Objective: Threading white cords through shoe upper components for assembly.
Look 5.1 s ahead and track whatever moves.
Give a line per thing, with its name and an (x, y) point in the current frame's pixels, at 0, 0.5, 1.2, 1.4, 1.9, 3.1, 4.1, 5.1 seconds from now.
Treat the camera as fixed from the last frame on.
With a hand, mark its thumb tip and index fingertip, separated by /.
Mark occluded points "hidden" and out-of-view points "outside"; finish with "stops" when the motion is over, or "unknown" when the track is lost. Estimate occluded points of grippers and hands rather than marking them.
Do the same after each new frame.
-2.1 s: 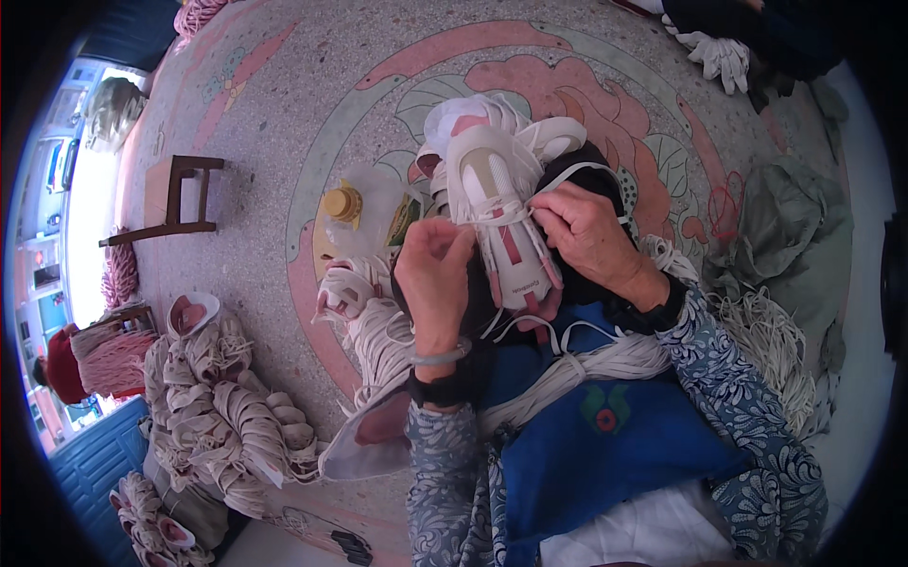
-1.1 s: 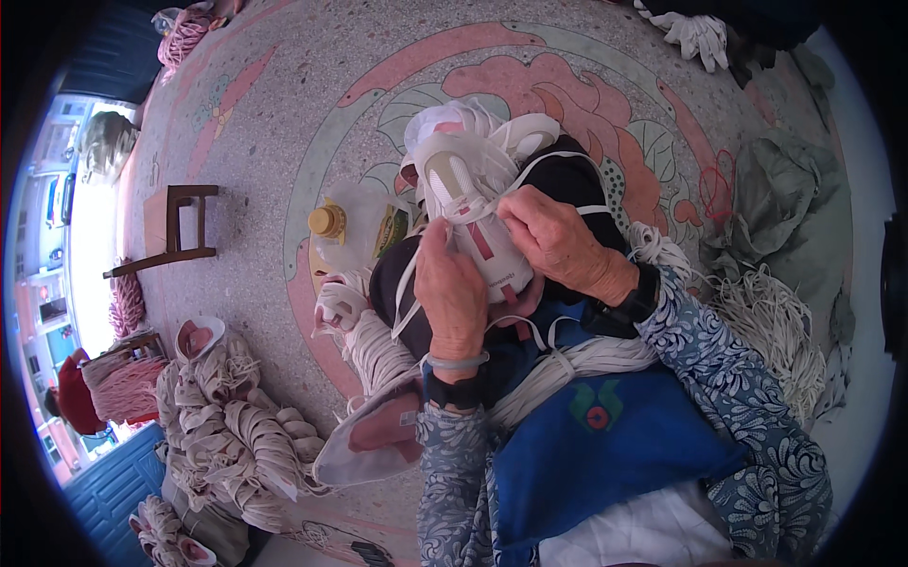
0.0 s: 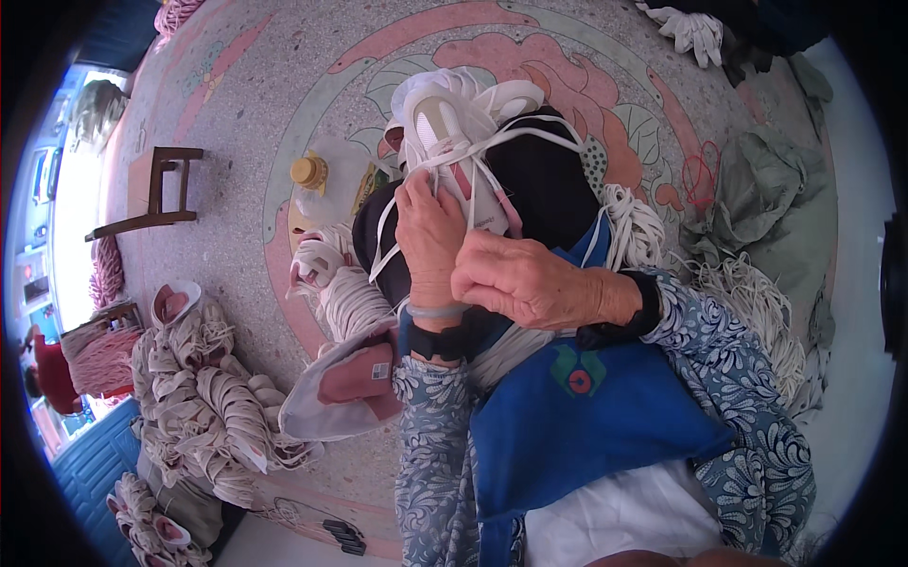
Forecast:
white and pink shoe upper: (453, 159) (444, 151) (447, 169) (464, 166) (475, 171) (477, 168) (464, 171) (460, 180)
flat white shoelace: (460, 159) (447, 155) (447, 174) (490, 225) (517, 214) (484, 196) (487, 210) (535, 212)
left hand: (443, 191)/(428, 169) (430, 183)/(428, 172) (430, 203)/(421, 188) (459, 224)/(473, 228) (621, 337)/(644, 320) (446, 168)/(438, 161) (427, 173)/(425, 173) (417, 140)/(413, 141)
right hand: (473, 288)/(471, 277) (454, 193)/(456, 181) (473, 216)/(474, 211) (571, 391)/(576, 386) (559, 234)/(538, 255) (519, 242)/(511, 240) (562, 271)/(540, 283) (646, 258)/(635, 273)

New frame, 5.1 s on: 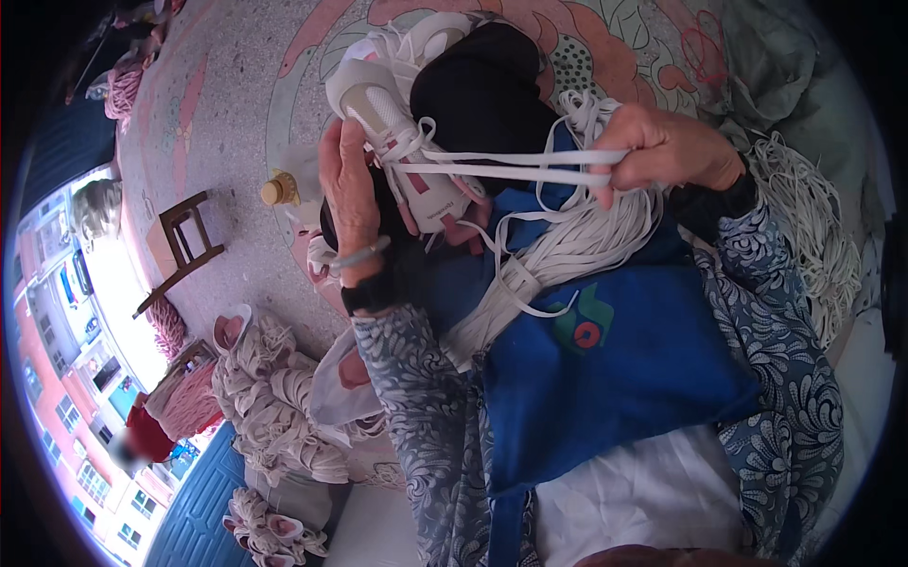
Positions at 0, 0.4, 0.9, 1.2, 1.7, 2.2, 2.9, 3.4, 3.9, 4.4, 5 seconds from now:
white and pink shoe upper: (403, 150) (410, 148) (422, 141) (410, 148) (381, 152) (386, 144) (395, 141) (397, 139) (390, 144) stops
flat white shoelace: (475, 163) (471, 159) (497, 128) (480, 162) (456, 171) (431, 200) (433, 201) (436, 205) (430, 215) (432, 204) (400, 194)
left hand: (348, 130)/(354, 126) (388, 153)/(387, 155) (378, 134)/(376, 129) (364, 107)/(382, 117) (324, 125)/(327, 152) (370, 156)/(373, 163) (367, 147)/(363, 154) (371, 146)/(372, 151) (400, 194)/(432, 199) (432, 196)/(450, 201) (396, 229)/(410, 234)
right hand: (625, 178)/(617, 198) (599, 193)/(588, 215) (686, 134)/(679, 146) (675, 193)/(670, 221) (567, 258)/(556, 266) (515, 322)/(528, 304) (512, 328)/(523, 317) (509, 345)/(529, 334) (507, 328)/(510, 319) (515, 329)/(521, 317) (455, 192)/(442, 142)

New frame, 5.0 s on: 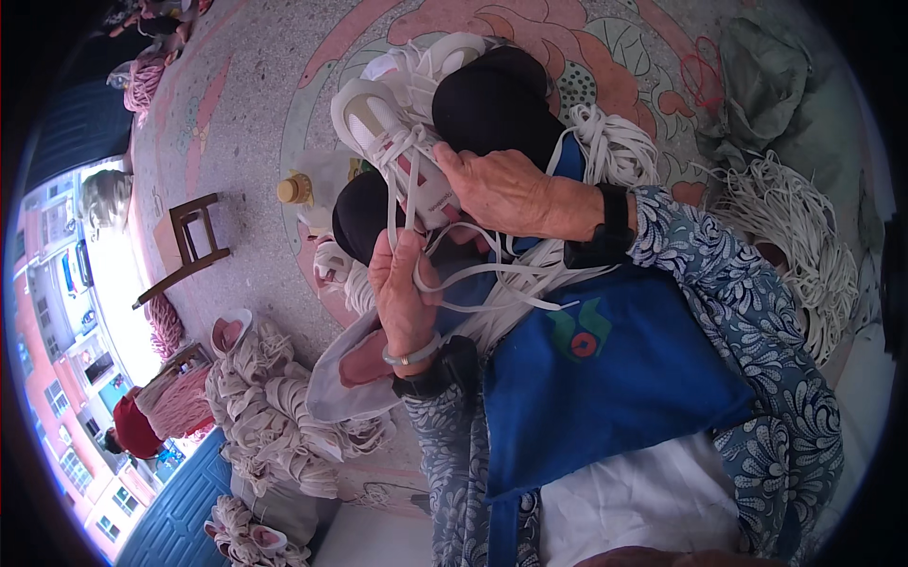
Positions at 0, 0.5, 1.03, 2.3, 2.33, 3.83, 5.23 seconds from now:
flat white shoelace: (411, 198) (418, 196) (434, 201) (429, 207) (429, 207) (416, 223) (410, 215)
left hand: (405, 231)/(419, 237) (440, 270)/(447, 275) (495, 280)/(488, 283) (459, 281)/(465, 283) (459, 282)/(464, 284) (428, 358)/(423, 361) (423, 217)/(433, 229)
right hand: (463, 202)/(453, 152) (441, 163)/(444, 142) (417, 142)/(423, 133) (425, 149)/(430, 135) (426, 147)/(431, 134) (424, 141)/(427, 139) (441, 180)/(421, 157)

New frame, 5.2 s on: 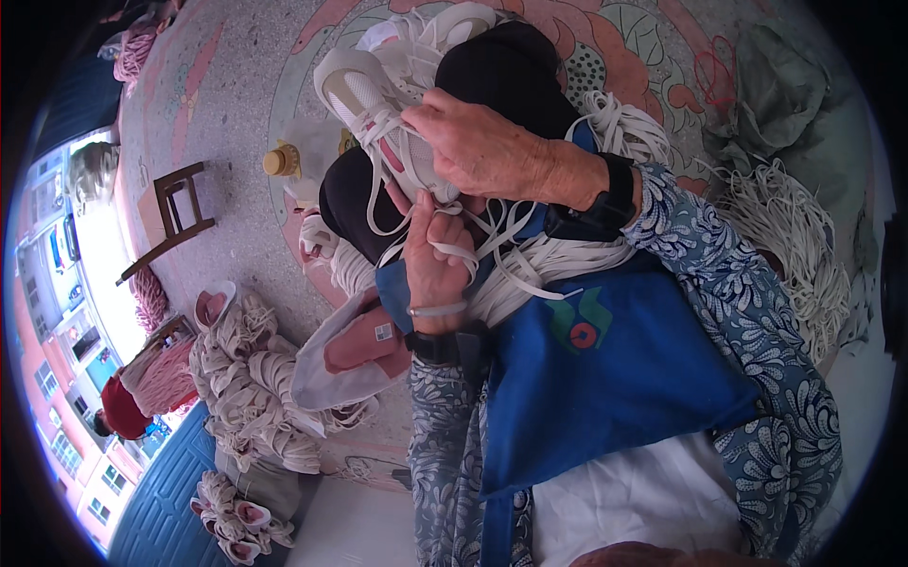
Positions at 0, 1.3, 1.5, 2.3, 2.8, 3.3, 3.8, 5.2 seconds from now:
flat white shoelace: (404, 191) (457, 172) (446, 171) (425, 181) (395, 146) (410, 137) (409, 134) (400, 134)
left hand: (417, 194)/(428, 207) (535, 349)/(548, 321) (446, 265)/(449, 233) (444, 215)/(477, 208) (235, 394)/(243, 397) (219, 487)/(217, 478) (242, 360)/(225, 347) (352, 156)/(348, 160)
right hand: (439, 157)/(420, 131) (456, 175)/(427, 216) (464, 177)/(445, 219) (464, 262)/(472, 263) (546, 66)/(535, 87) outside (501, 64)/(489, 48) (464, 90)/(450, 91)

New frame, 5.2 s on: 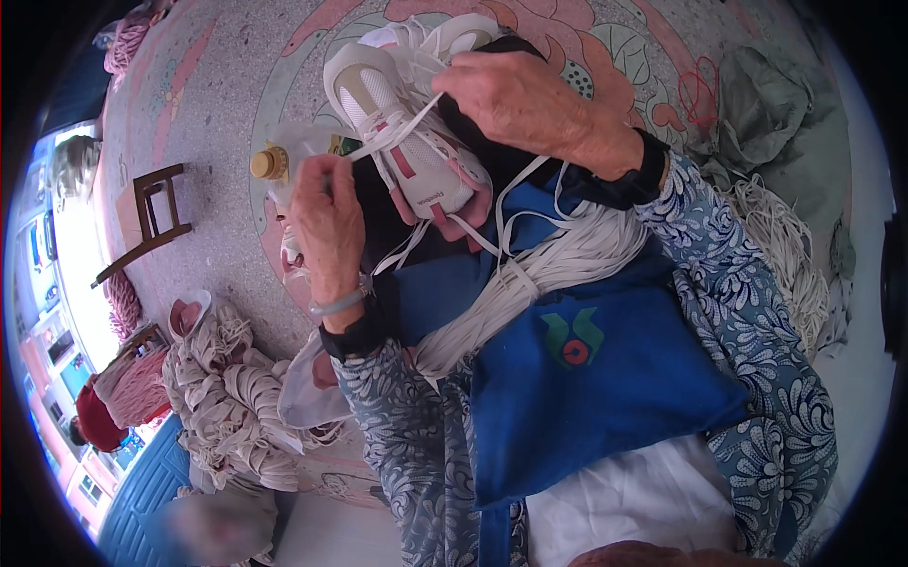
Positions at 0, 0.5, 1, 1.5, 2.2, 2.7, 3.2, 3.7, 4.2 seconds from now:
left hand: (345, 159)/(340, 163) (342, 205)/(348, 197) (383, 192)/(387, 196) (373, 168)/(377, 173) (380, 168)/(383, 177) (384, 168)/(386, 171) (383, 157)/(382, 158) (380, 154)/(373, 157) (379, 166)/(379, 172)
right hand: (465, 97)/(451, 97) (509, 165)/(507, 153) (526, 176)/(527, 164) (521, 181)/(521, 171) (523, 173)/(528, 171) (555, 104)/(553, 97) (524, 165)/(521, 162) (507, 145)/(514, 140) (495, 136)/(502, 128)

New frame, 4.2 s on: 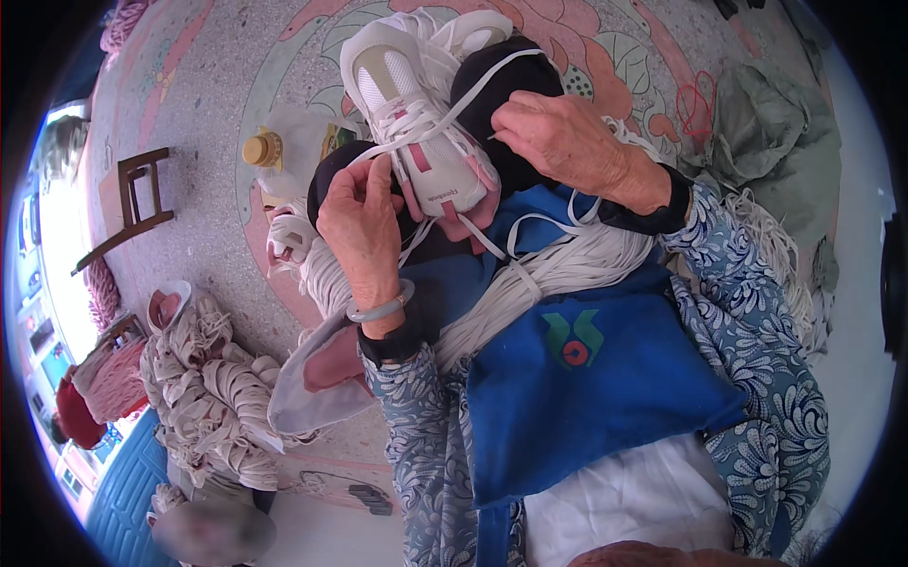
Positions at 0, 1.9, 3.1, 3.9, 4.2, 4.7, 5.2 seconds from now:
flat white shoelace: (414, 136) (406, 128) (417, 118) (402, 116) (402, 112) (468, 180) (488, 181)
left hand: (384, 158)/(382, 165) (395, 172)/(378, 143) (401, 158)/(383, 139) (402, 148)/(393, 137) (405, 147)/(395, 128) (409, 167)/(396, 162) (534, 209)/(545, 232)
right hand: (507, 137)/(515, 129) (470, 143)/(462, 122) (453, 205)/(447, 194) (412, 143)/(412, 130) (411, 137)/(418, 124) (594, 293)/(600, 295) (584, 249)/(568, 256)

